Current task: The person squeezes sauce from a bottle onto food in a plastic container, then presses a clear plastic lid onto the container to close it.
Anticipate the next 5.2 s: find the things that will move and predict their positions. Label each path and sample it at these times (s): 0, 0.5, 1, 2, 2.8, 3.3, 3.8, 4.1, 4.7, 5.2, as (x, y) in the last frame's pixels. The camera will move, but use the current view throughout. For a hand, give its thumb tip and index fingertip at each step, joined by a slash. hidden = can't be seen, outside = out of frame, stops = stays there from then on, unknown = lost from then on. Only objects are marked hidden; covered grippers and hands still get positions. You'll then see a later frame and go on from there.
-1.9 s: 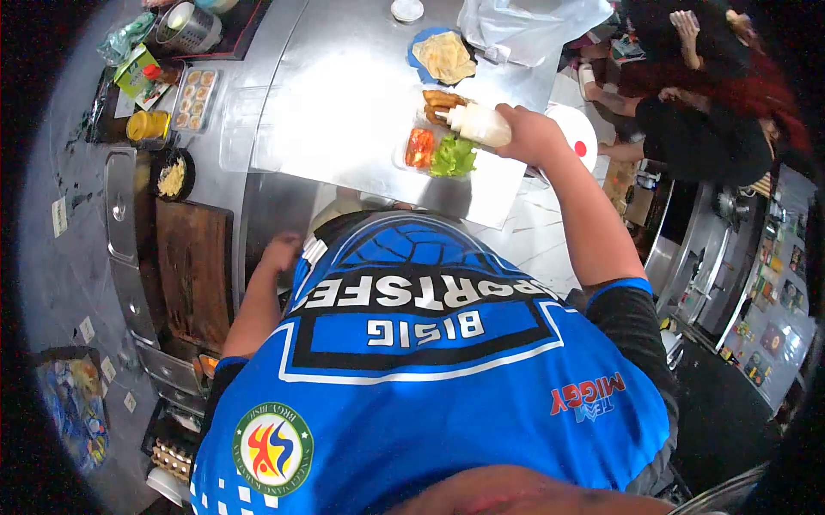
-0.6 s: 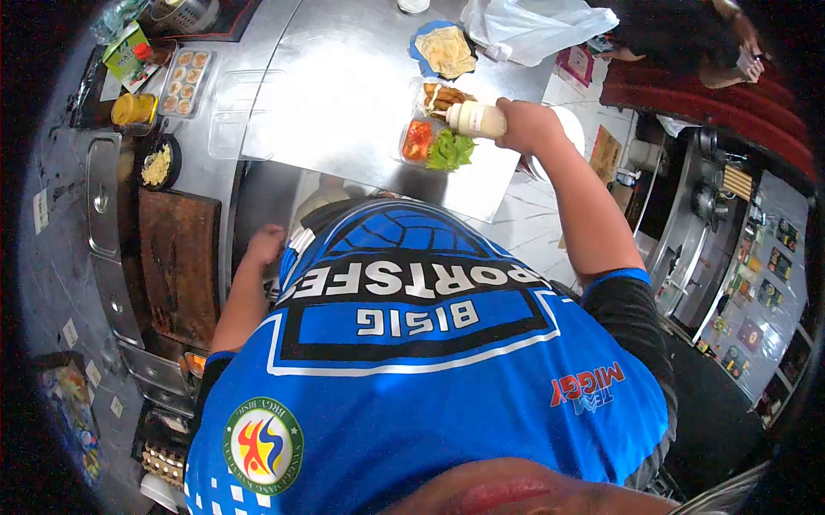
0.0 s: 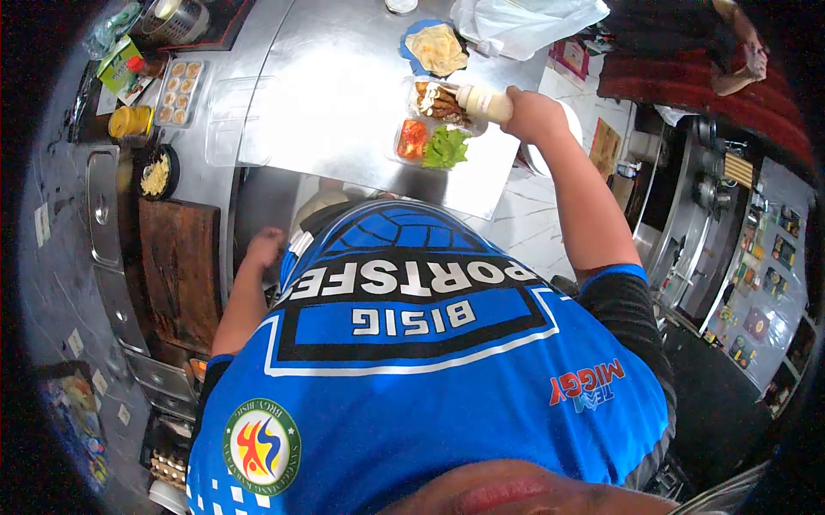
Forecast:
white sauce squeeze bottle: (485, 103) (490, 121) (500, 120) (324, 44) (194, 15) stops
clear plastic lid: (239, 121) (239, 121) (239, 121) (239, 121) (293, 116) (457, 128) (447, 156) (451, 133) (445, 124) (451, 125)
left hand: (285, 232)/(282, 229) (286, 232)/(282, 228) (283, 225)/(281, 221) (248, 182)/(251, 183) (256, 150)/(265, 153) (395, 160)/(411, 160) (421, 168)/(417, 162) (417, 138)/(414, 132) (413, 130)/(408, 106) (419, 127)/(429, 93)
right hand: (511, 122)/(515, 99) (521, 136)/(519, 118) (527, 142)/(530, 121) (290, 65)/(307, 11) (350, 75)/(340, 62) (505, 141)/(494, 140) (488, 155)/(487, 154) (486, 133)/(488, 128) (482, 124)/(487, 119) (478, 125)/(490, 109)

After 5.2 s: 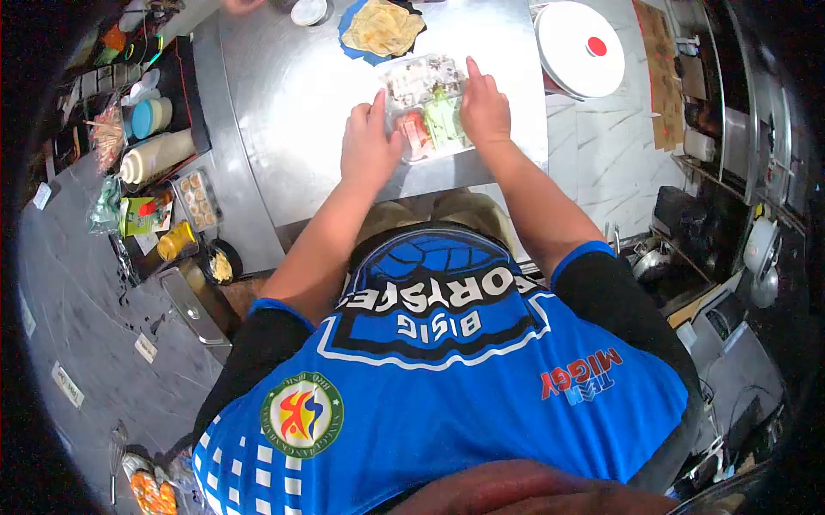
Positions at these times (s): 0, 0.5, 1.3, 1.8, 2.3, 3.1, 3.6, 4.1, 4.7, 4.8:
left hand: (396, 129)/(383, 90) (454, 147)/(451, 108) (451, 146)/(442, 118) (440, 121)/(438, 92) (427, 70)/(424, 43) (433, 73)/(415, 37) (446, 146)/(424, 86) (450, 156)/(437, 98) (408, 112)/(381, 90) (412, 114)/(396, 97)
right hand: (469, 84)/(471, 60) (467, 89)/(466, 61) (382, 95)/(371, 66) (426, 72)/(419, 40) (432, 72)/(427, 44) (420, 72)/(419, 40) (430, 73)/(420, 42) (439, 98)/(447, 63) (480, 87)/(485, 70) (472, 92)/(475, 87)

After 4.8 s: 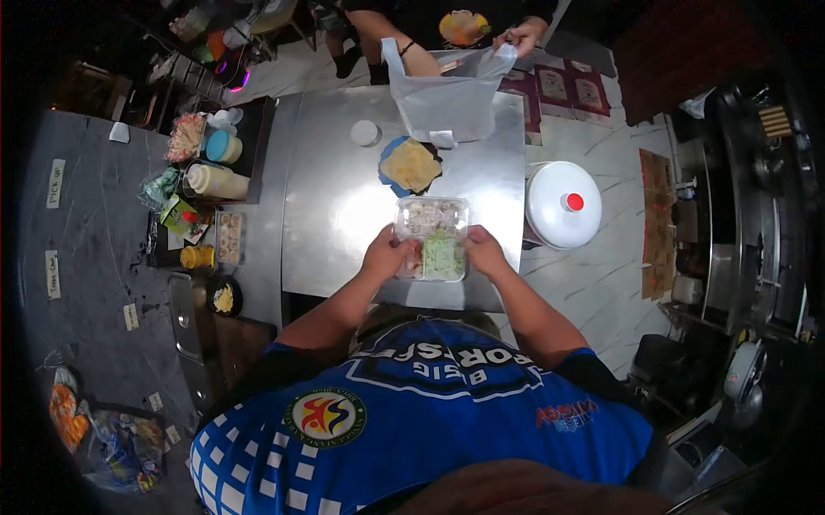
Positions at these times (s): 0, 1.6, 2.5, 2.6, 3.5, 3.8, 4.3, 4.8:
clear plastic lid: (432, 238) (497, 77) (497, 77) (497, 77) hidden hidden hidden hidden
plastic container of food: (432, 242) (494, 83) (494, 83) (494, 83) hidden hidden hidden hidden
left hand: (412, 239)/(404, 224) (316, 302)/(317, 299) (309, 365)/(311, 367) (313, 368)/(315, 369) (396, 393)/(393, 383) (407, 404)/(407, 394) (340, 453)/(340, 457) (287, 421)/(284, 412)
right hand: (462, 232)/(466, 229) (493, 235)/(490, 231) (416, 354)/(425, 349) (416, 360)/(425, 356) (515, 402)/(514, 394) (508, 425)/(508, 415) (482, 410)/(485, 406) (355, 407)/(357, 405)

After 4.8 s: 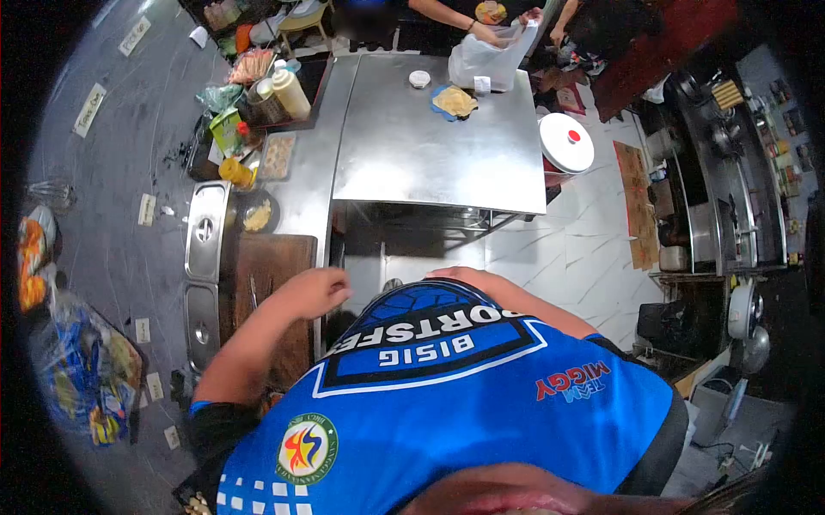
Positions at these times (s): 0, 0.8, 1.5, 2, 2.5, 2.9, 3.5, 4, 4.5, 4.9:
left hand: (350, 294)/(344, 288) (514, 208)/(514, 212) (648, 195)/(645, 204) (581, 204)/(574, 203) (569, 193)/(569, 202) (455, 210)/(463, 219) (408, 206)/(421, 218) (428, 219)/(432, 235) (420, 233)/(424, 249) (418, 243)/(425, 253)
right hand: (431, 275)/(427, 285) (572, 229)/(549, 220) (698, 242)/(685, 250) (598, 250)/(590, 244) (583, 241)/(580, 238) (596, 97)/(604, 88) (504, 325)/(504, 323) (500, 287)/(501, 288) (496, 311)/(497, 317) (496, 308)/(494, 308)

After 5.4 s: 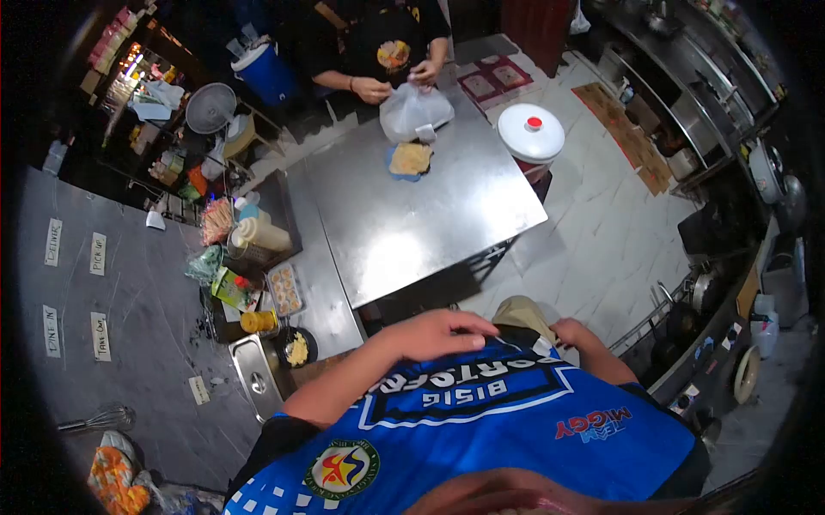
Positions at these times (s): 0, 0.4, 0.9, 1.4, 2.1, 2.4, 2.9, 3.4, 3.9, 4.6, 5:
left hand: (480, 339)/(491, 330) (482, 330)/(489, 333) (475, 324)/(470, 329) (502, 333)/(495, 337) (514, 357)/(506, 360) (518, 356)/(510, 355) (489, 344)/(485, 347) (411, 349)/(411, 352) (408, 276)/(417, 277) (366, 329)/(376, 309) (364, 331)/(377, 319)
right hand: (550, 325)/(550, 333) (564, 310)/(564, 305) (593, 235)/(592, 234) (600, 241)/(600, 242) (600, 224)/(600, 226) (605, 237)/(606, 239) (582, 229)/(583, 230) (541, 265)/(545, 267) (553, 289)/(547, 288) (503, 253)/(508, 257) (509, 261)/(513, 263)

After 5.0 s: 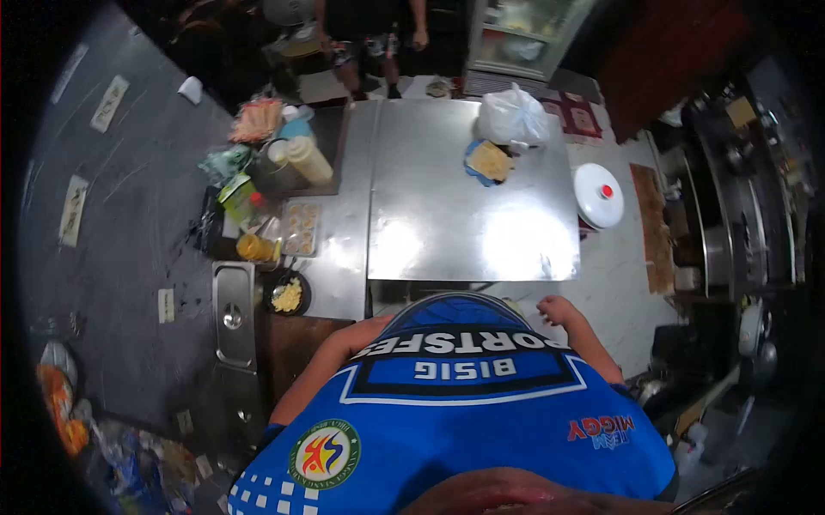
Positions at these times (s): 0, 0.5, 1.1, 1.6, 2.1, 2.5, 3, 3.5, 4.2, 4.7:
left hand: (402, 327)/(413, 315) (422, 349)/(418, 333) (423, 382)/(425, 386) (464, 394)/(465, 396) (461, 373)/(459, 375) (457, 385)/(449, 389) (456, 342)/(449, 345) (460, 391)/(458, 391) (388, 437)/(390, 443) (382, 438)/(383, 441)
right hand: (536, 304)/(537, 306) (545, 316)/(544, 320) (546, 159)/(553, 157) (536, 125)/(540, 125) (535, 141)/(535, 143) (698, 140)/(680, 126) (783, 182)/(789, 190) (628, 213)/(615, 212) (495, 355)/(494, 345) (461, 370)/(458, 359)

